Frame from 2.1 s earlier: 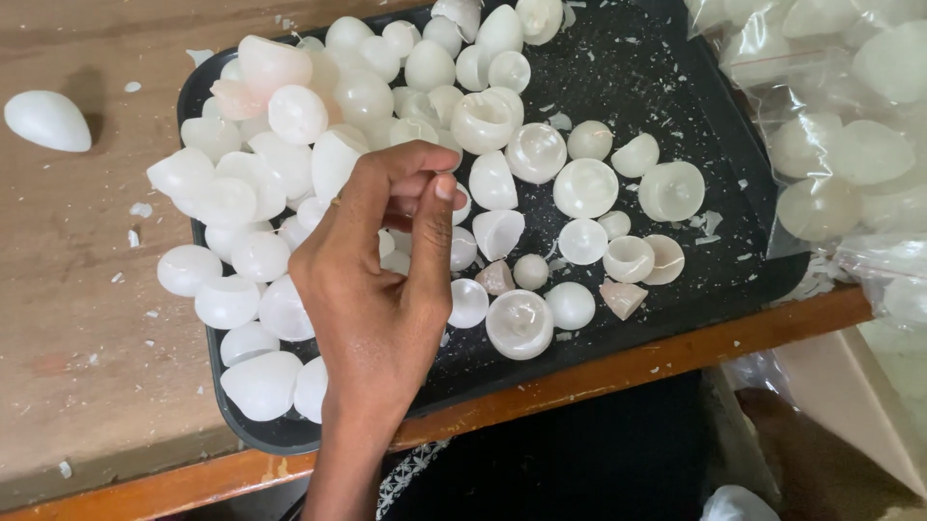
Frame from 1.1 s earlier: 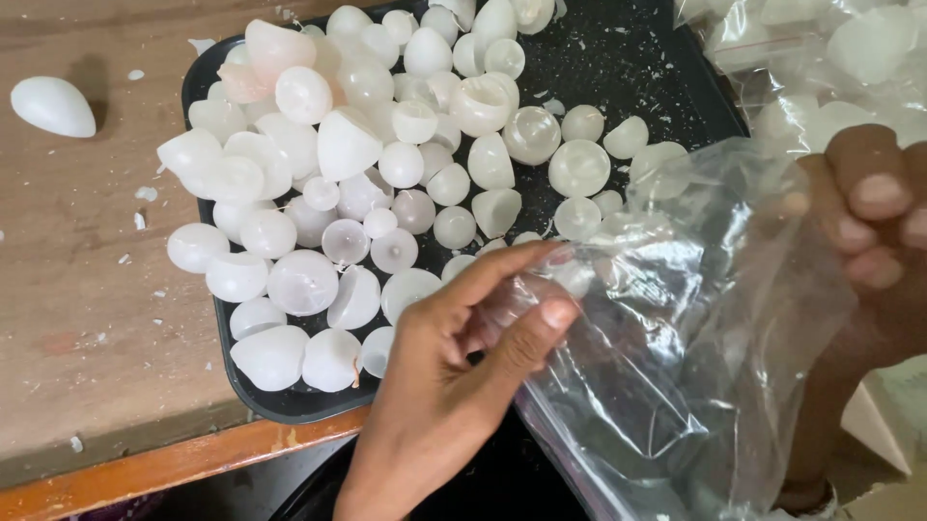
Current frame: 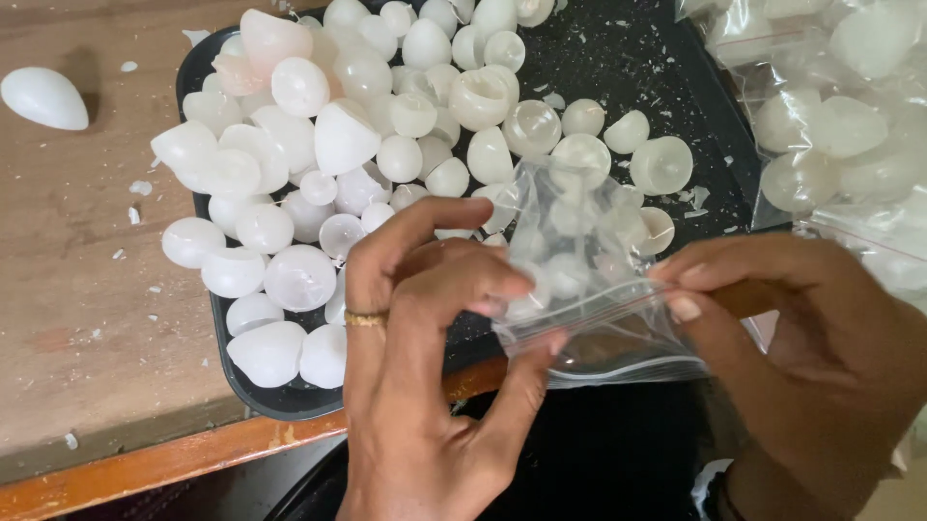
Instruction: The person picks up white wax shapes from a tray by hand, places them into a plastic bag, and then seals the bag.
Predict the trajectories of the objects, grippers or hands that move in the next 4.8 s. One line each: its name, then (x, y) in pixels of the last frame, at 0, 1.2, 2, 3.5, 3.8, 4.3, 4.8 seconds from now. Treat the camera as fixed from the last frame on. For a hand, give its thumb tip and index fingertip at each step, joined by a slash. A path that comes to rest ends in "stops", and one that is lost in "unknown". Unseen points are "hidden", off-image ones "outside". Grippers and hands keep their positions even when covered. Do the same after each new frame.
clear zip bag: (587, 282) (487, 258) (517, 259) (524, 215) (538, 215) (547, 218) (515, 198)
white wax shape: (581, 162) (581, 162) (648, 132) (530, 237) (525, 241) (515, 250) (527, 249)
white wax shape: (662, 165) hidden hidden (674, 164) (670, 179) (768, 130) hidden
left hand: (560, 361)/(519, 282) (393, 270)/(408, 176) (446, 259)/(460, 175) (442, 279)/(469, 133) (455, 279)/(486, 129) (473, 278)/(508, 127) (439, 262)/(459, 112)
right hand: (668, 318)/(686, 279) (610, 184)/(585, 135) (675, 160)/(619, 98) (664, 214)/(656, 132) (650, 230)/(651, 142) (697, 202)/(744, 72) (648, 235)/(630, 98)

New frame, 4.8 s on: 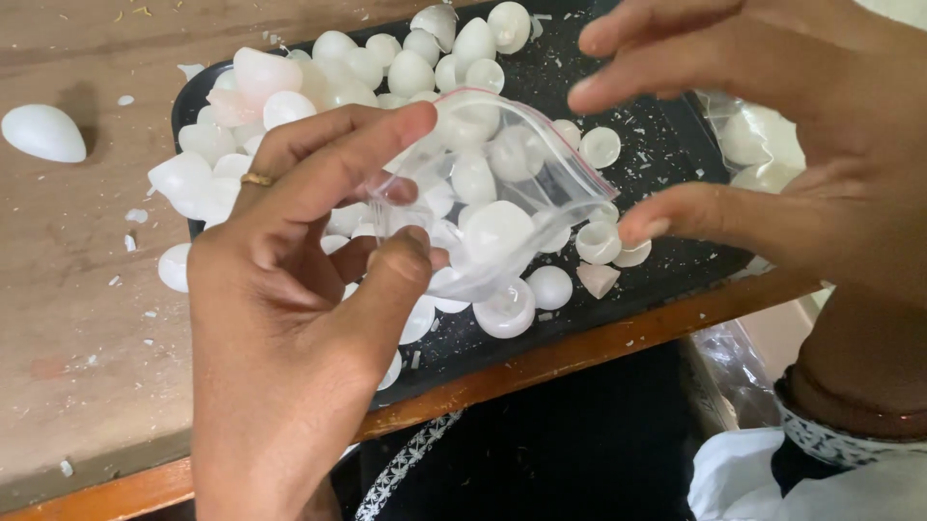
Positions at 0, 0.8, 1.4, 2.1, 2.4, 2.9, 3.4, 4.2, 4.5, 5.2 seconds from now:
clear zip bag: (490, 195) (441, 195) (455, 194) (462, 195) (467, 194) (477, 208) (469, 168) (470, 165) (483, 171) (486, 176)
white wax shape: (495, 236) (476, 242) (479, 240) (475, 245) (477, 245) (494, 247) (511, 248) (504, 243) (507, 243) (504, 235)
off-white wax shape: (464, 121) (464, 121) (513, 103) (577, 78) (593, 109) (486, 191) (481, 205) (451, 222) (452, 234) (442, 247)
translucent wax shape: (504, 307) (504, 307) (504, 307) (504, 307) (504, 307) (504, 307) (504, 307) (570, 277) (670, 198) hidden
left hand: (423, 256)/(436, 119) (353, 234)/(361, 125) (368, 227)/(380, 123) (375, 244)/(391, 119) (386, 239)/(402, 120) (403, 236)/(427, 116) (394, 215)/(408, 91) (379, 198)/(382, 91) (387, 206)/(405, 86) (403, 199)/(419, 86)
right hand: (617, 230)/(591, 105) (563, 172)/(534, 124) (523, 149)/(494, 112) (616, 85)/(565, 58) (626, 137)/(570, 75) (521, 245)/(464, 137) (571, 195)/(564, 158) (600, 290)/(572, 260) (710, 152)/(623, 176) (602, 184)/(588, 125)

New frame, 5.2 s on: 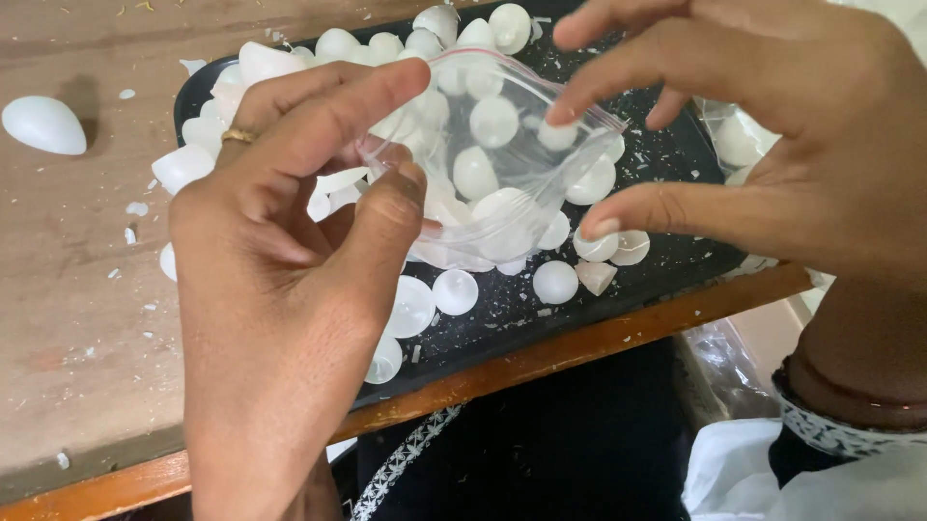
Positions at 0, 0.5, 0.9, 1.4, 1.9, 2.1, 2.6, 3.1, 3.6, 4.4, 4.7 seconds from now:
clear zip bag: (490, 162) (523, 238) (543, 264) (574, 284) (581, 284) (586, 285) (600, 270) (574, 287) (566, 294) (523, 298) (508, 306)
white wax shape: (505, 221) (554, 275) (557, 308) (563, 309) hidden hidden hidden (550, 311) (556, 309) (536, 304) hidden
off-white wax shape: (446, 229) (477, 281) hidden hidden hidden hidden hidden hidden hidden hidden hidden
left hand: (408, 184)/(425, 72) (441, 205)/(427, 156) (556, 252)/(511, 150) (540, 253)/(534, 234) (547, 255)/(554, 247) (552, 270)/(562, 254) (569, 279)/(570, 255) (554, 283)/(526, 259) (544, 285)/(530, 271) (469, 297)/(451, 271) (479, 299)/(473, 277)
right hand: (602, 175)/(589, 117) (665, 153)/(662, 115) (618, 211)/(613, 187) (616, 241)/(623, 214) (607, 242)/(629, 222) (600, 248)/(625, 233) (599, 255)/(619, 242) (622, 253)/(637, 245) (573, 270)/(595, 257) (568, 274)/(593, 240) (516, 282)/(540, 261)

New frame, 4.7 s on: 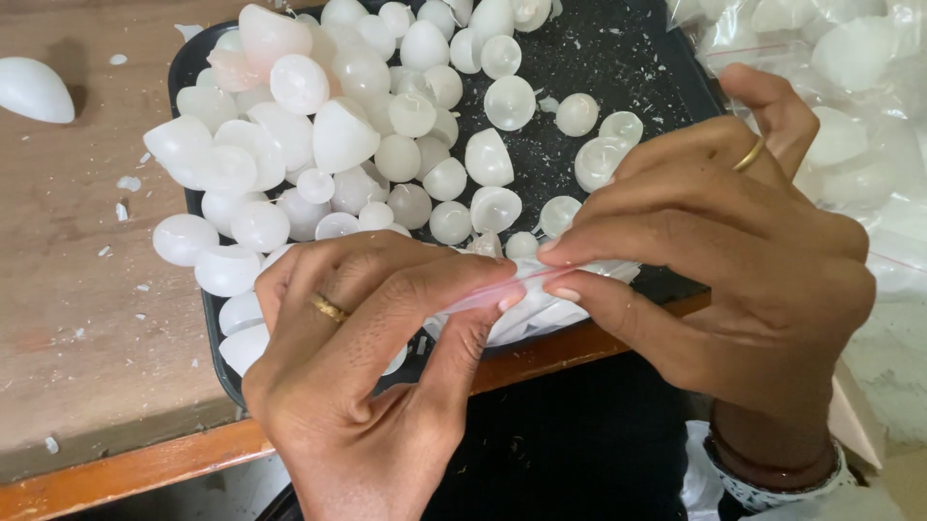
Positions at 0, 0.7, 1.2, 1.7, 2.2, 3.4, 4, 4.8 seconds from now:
clear zip bag: (533, 298) (533, 299) (522, 301) (518, 304) (533, 298) (565, 291) (569, 285) hidden
left hand: (501, 290)/(499, 266) (519, 289)/(512, 285) (494, 304)/(497, 285) (502, 305)/(508, 295) (479, 296)/(478, 305) (505, 300)/(481, 298) (533, 287)/(503, 295) (438, 216)/(415, 144)
right hand: (540, 272)/(568, 250) (551, 261)/(568, 264) (523, 296)/(556, 265) (514, 285)/(534, 266) (601, 272)/(614, 247) (703, 253)/(706, 228) (655, 363)/(616, 206) (900, 157)/(889, 112)

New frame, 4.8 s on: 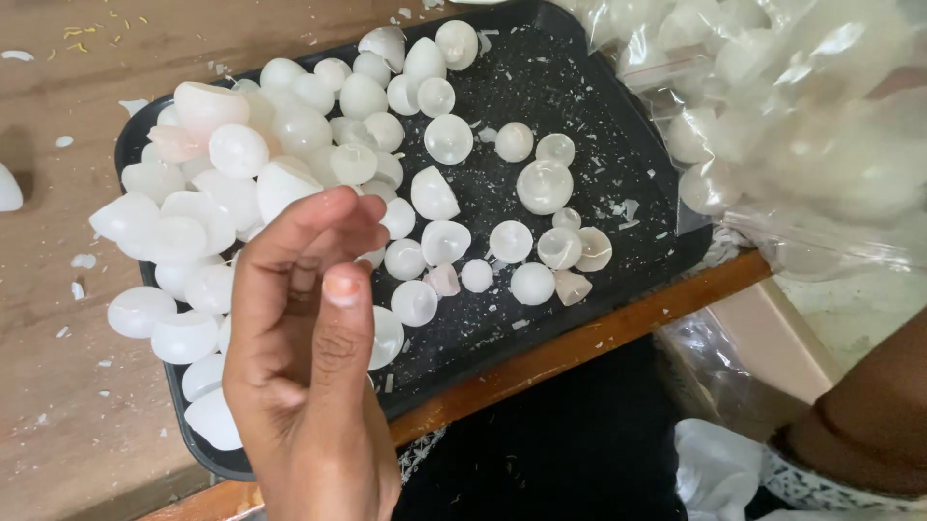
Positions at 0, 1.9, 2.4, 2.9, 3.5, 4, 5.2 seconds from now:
clear zip bag: hidden hidden hidden (758, 371) (518, 299) (510, 280) (542, 296)
left hand: (351, 268)/(331, 202) (243, 344)/(232, 327) (254, 355)/(255, 344) (592, 384)/(552, 343) (483, 316)/(469, 301) (497, 320)/(466, 305) (479, 373)/(478, 307)

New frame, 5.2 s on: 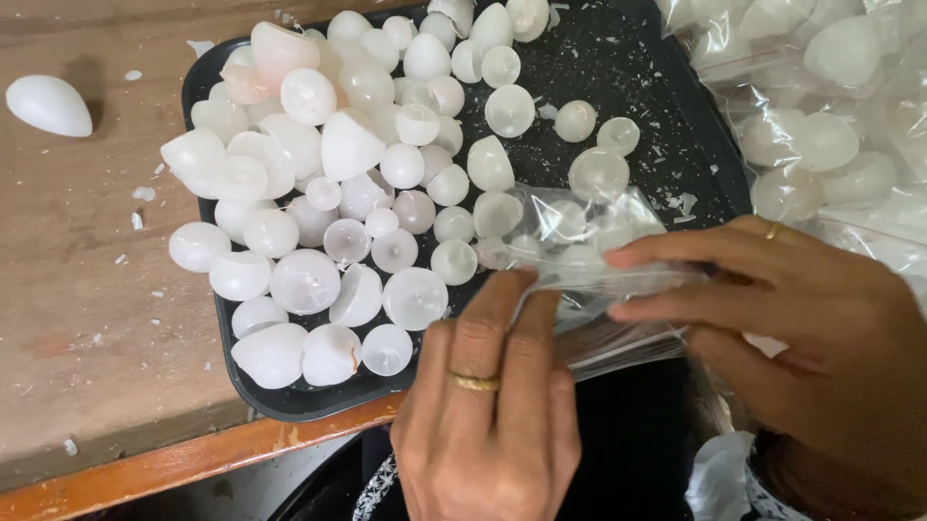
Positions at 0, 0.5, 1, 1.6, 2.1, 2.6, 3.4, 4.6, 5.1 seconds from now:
clear zip bag: (594, 282) (631, 345) (594, 351) (576, 356) (571, 324) (595, 311) (612, 288) (513, 239) hidden
large white wax cone: (350, 145) (350, 145) (355, 127) (568, 93) (543, 140) (719, 120) (595, 307) (468, 293) hidden
translucent wax cone: hidden hidden hidden (490, 152) (495, 144) (654, 23) (733, 213) (519, 318) hidden
small white wax cone: (490, 164) (490, 164) (490, 164) (490, 164) (490, 164) (490, 164) (490, 164) (490, 164) (568, 200)
left hand: (528, 353)/(536, 286) (552, 400)/(569, 315) (498, 398)/(517, 329) (467, 364)/(470, 288) (463, 332)/(475, 255) (496, 320)/(503, 249) (534, 288)/(552, 213) (391, 275)/(376, 149) unknown
right hand: (676, 334)/(620, 314) (689, 198)/(649, 167) (388, 211)/(320, 187) (535, 129)/(508, 107) (515, 163)/(487, 118) (711, 10)/(603, 42) (638, 283)/(603, 232) (738, 203)/(716, 182) (576, 265)/(545, 180)

